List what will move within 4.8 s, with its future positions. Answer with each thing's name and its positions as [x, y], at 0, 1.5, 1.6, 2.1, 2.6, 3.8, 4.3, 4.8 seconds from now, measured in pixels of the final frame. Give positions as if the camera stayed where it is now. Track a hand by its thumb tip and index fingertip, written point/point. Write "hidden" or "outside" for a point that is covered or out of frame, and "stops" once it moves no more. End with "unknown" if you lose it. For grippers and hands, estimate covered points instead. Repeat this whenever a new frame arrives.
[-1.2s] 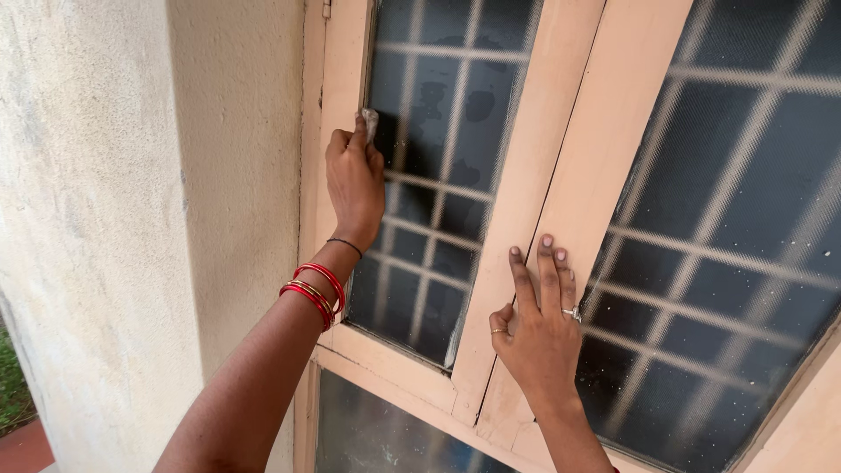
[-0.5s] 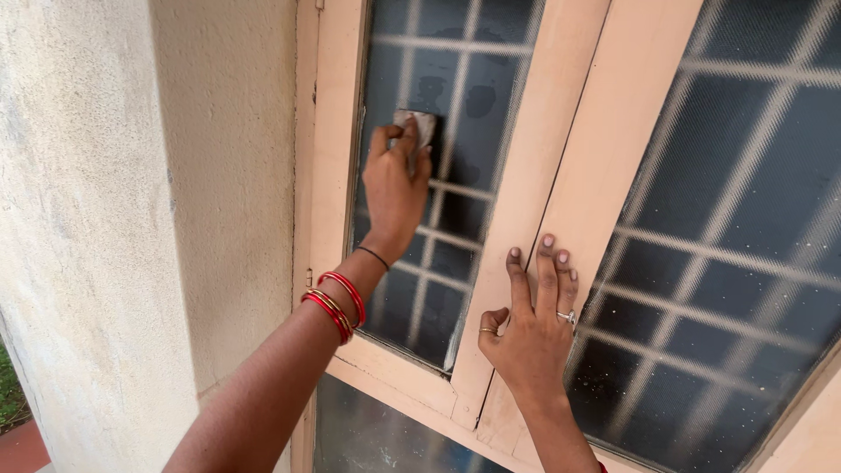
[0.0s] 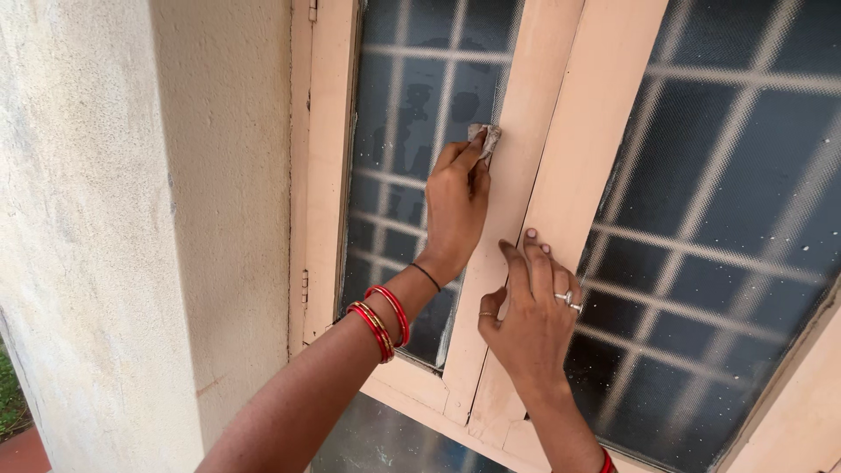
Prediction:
small gray cleaning pad: [484, 141] [457, 48] [489, 48] [410, 6] outside outside outside outside
left hand: [481, 165]/[484, 132] [455, 70]/[452, 40] [484, 73]/[483, 41] [414, 32]/[409, 20] [363, 9]/outside [504, 0]/outside outside outside
right hand: [502, 294]/[508, 244] [493, 181]/[511, 130] [494, 182]/[511, 132] [505, 181]/[513, 136] [500, 181]/[511, 136] stops

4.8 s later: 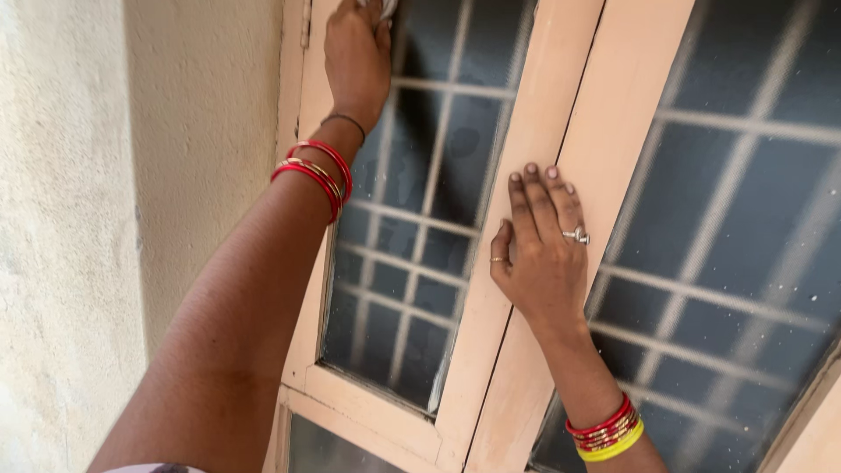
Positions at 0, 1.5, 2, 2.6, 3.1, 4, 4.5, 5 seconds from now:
small gray cleaning pad: [381, 8] [358, 212] [357, 240] [353, 256] [349, 294] [396, 344] [430, 371] [384, 455]
left hand: [381, 23]/[376, 8] [359, 231]/[361, 209] [361, 259]/[360, 240] [356, 272]/[354, 257] [350, 315]/[351, 295] [397, 363]/[398, 342] [431, 393]/[431, 369] [373, 455]/[375, 446]
right hand: [513, 224]/[518, 180] [397, 368]/[383, 345] [399, 427]/[397, 396] [396, 429]/[396, 388] [394, 431]/[394, 389] [357, 443]/[392, 397] outside/[386, 460] outside

